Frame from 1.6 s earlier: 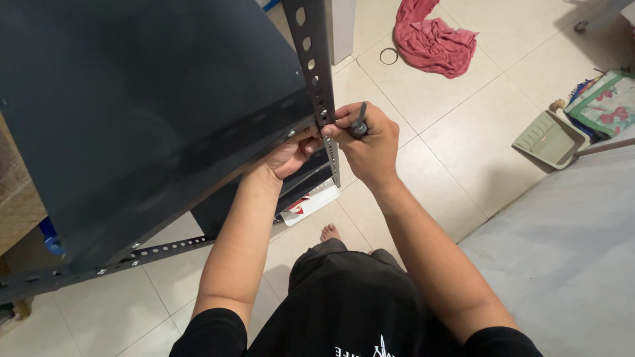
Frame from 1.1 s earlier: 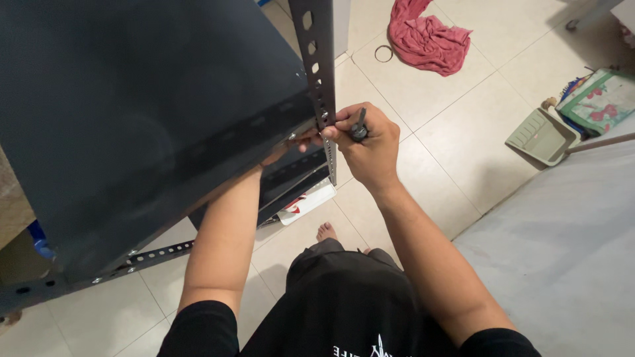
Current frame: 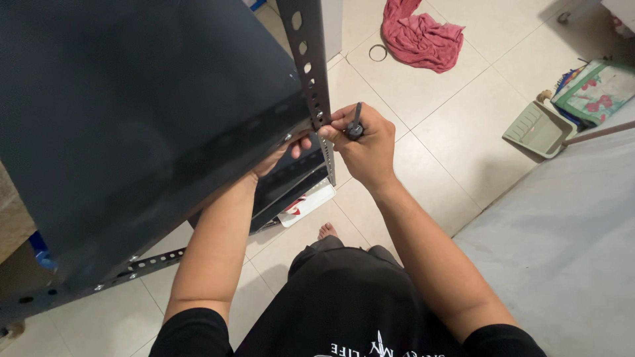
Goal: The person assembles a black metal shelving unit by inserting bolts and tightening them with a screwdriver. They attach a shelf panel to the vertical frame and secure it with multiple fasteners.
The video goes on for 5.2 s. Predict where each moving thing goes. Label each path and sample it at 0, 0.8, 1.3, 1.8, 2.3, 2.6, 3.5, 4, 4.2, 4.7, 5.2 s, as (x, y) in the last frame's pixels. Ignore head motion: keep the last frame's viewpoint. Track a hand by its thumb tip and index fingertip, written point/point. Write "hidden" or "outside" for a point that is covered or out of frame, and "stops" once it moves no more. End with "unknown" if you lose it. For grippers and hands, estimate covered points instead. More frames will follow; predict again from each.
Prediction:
black-handled screwdriver: (354, 128) (354, 122) (357, 121) (356, 120) (356, 122) (355, 121) (349, 167) (346, 164) stops
left hand: (306, 117)/(311, 116) (299, 107)/(309, 111) (305, 103)/(314, 110) (312, 119)/(316, 119) (305, 116)/(309, 118) (304, 120)/(313, 121) (312, 120)/(310, 115) (308, 119)/(305, 111) (306, 120)/(303, 110) (287, 105)/(299, 108) (297, 109)/(305, 109)
right hand: (322, 128)/(336, 127) (322, 122)/(336, 120) (324, 123)/(335, 119) (322, 123)/(334, 120) (321, 123)/(333, 120) (321, 123)/(333, 120) (350, 178)/(349, 153) (349, 176)/(347, 152) stops

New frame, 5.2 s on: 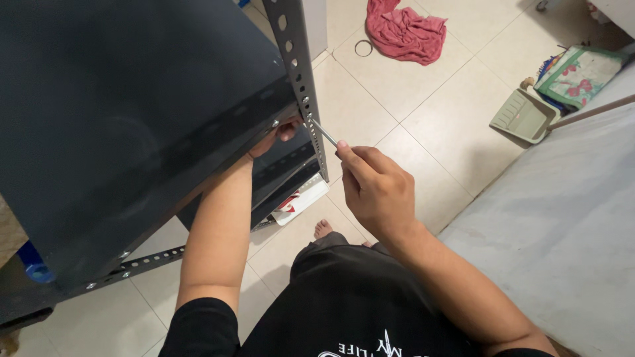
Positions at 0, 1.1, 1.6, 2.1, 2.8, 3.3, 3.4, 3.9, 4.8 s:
black-handled screwdriver: (338, 151) (341, 149) (339, 152) (339, 154) (340, 153) (343, 139) (348, 134) (371, 111) (379, 114)
small silver bolt: (310, 117) (309, 118) (306, 119) (307, 119) (307, 116) (314, 104) (319, 102) (334, 78) (345, 80)
left hand: (287, 103)/(295, 103) (289, 105)/(294, 105) (293, 108)/(296, 107) (297, 114)/(297, 110) (295, 115)/(296, 107) (317, 129)/(328, 129) (331, 129)/(346, 129) (358, 107)/(370, 103) (268, 132)/(263, 131)
right hand: (343, 162)/(337, 144) (346, 162)/(339, 145) (343, 163)/(329, 149) (342, 165)/(329, 150) (339, 157)/(352, 145) (344, 144)/(355, 133) (350, 141)/(362, 134) (388, 116)/(388, 117) (380, 121)/(396, 131)

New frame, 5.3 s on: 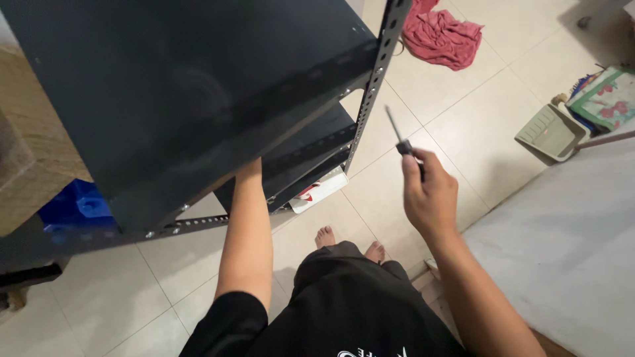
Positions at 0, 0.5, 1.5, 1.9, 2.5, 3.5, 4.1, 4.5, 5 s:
black-handled screwdriver: (405, 148) (389, 191) (428, 181) (428, 205) (391, 188) (339, 173) (272, 134) (272, 136) (277, 147)
small silver bolt: hidden hidden hidden hidden (380, 208) hidden (254, 166) (251, 168) (260, 179)
left hand: (261, 113)/(252, 103) (261, 122)/(252, 109) (287, 179)/(285, 177) (392, 207)/(399, 208) (377, 210)/(383, 206) (253, 257)/(245, 253) (206, 193)/(216, 190) (232, 212)/(238, 218) (230, 209)/(232, 221)
right hand: (406, 157)/(408, 155) (393, 194)/(388, 197) (414, 192)/(420, 195) (415, 217)/(409, 206) (385, 209)/(380, 207) (339, 197)/(337, 196) (257, 161)/(255, 164) (258, 162)/(255, 164) (265, 173)/(260, 176)

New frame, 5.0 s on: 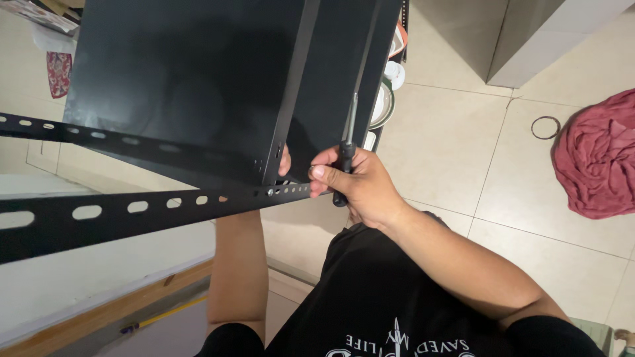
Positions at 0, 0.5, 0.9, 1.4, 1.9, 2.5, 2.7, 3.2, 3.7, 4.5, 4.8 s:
black-handled screwdriver: (346, 150) (343, 151) (404, 144) (441, 145) (397, 201) (272, 270) (252, 282) (263, 257) (264, 242) (273, 249) (275, 248)
black metal corner bracket: hidden hidden hidden hidden (291, 287) (291, 287) (291, 287) (291, 287) (299, 312) (315, 312) (316, 313)
small silver bolt: (312, 169) hidden hidden hidden hidden hidden hidden hidden (261, 258) (270, 265) (272, 264)
left hand: (284, 167)/(282, 176) (297, 143)/(305, 147) (305, 195)/(307, 192) (376, 224)/(375, 221) (363, 238)/(361, 233) (268, 315)/(264, 310) (257, 326)/(252, 321) (279, 303)/(277, 304) (284, 311)/(276, 318) (296, 308)/(292, 311) (298, 308)/(296, 312)
right hand: (318, 167)/(314, 165) (331, 159)/(332, 158) (402, 138)/(396, 141) (426, 157)/(427, 160) (388, 220)/(386, 220) (270, 287)/(267, 284) (249, 300)/(248, 299) (259, 271)/(260, 270) (263, 257)/(260, 257) (270, 264)/(270, 266) (271, 263)/(273, 264)

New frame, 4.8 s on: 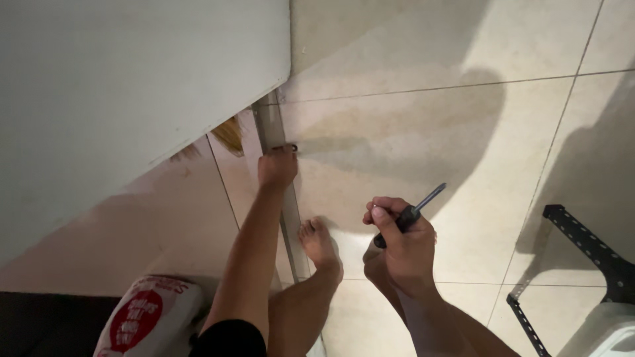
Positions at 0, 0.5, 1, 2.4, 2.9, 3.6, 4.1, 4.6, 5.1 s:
black-handled screwdriver: (409, 215) (400, 210) (398, 205) (355, 202) (364, 208) outside outside outside outside
black metal corner bracket: (290, 149) (287, 147) (287, 153) (319, 175) (327, 185) (423, 252) outside outside outside
left hand: (293, 155)/(286, 151) (289, 155)/(280, 150) (285, 150)/(277, 145) (319, 189)/(303, 168) (329, 200)/(315, 199) outside outside outside outside
right hand: (378, 211)/(374, 205) (368, 207)/(363, 202) (366, 200)/(364, 193) (337, 205)/(336, 200) (347, 204)/(346, 198) outside outside outside outside

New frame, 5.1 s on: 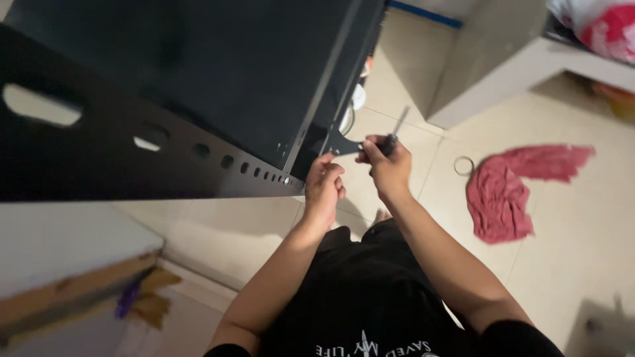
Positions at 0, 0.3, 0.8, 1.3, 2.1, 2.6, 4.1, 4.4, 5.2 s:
black-handled screwdriver: (390, 142) (353, 93) (344, 75) (327, 84) (311, 119) (329, 95) (251, 83) (248, 76) (252, 45)
black metal corner bracket: (342, 145) (334, 127) (343, 116) (317, 121) (299, 108) (295, 100) (236, 102) hidden hidden
small silver fastener: hidden hidden hidden hidden hidden (234, 165) hidden hidden (234, 119)
left hand: (338, 171)/(338, 162) (335, 146)/(334, 143) (336, 121)/(340, 124) (302, 165)/(303, 159) (266, 150)/(268, 148) (229, 168)/(233, 165) (228, 142)/(192, 141) (218, 131)/(185, 133) (234, 91)/(228, 84)
right hand: (367, 142)/(367, 140) (337, 100)/(338, 99) (331, 90)/(330, 90) (317, 100)/(313, 101) (318, 118)/(301, 106) (309, 102)/(305, 96) (233, 111)/(229, 101) (232, 105)/(236, 96) (232, 64)/(231, 63)

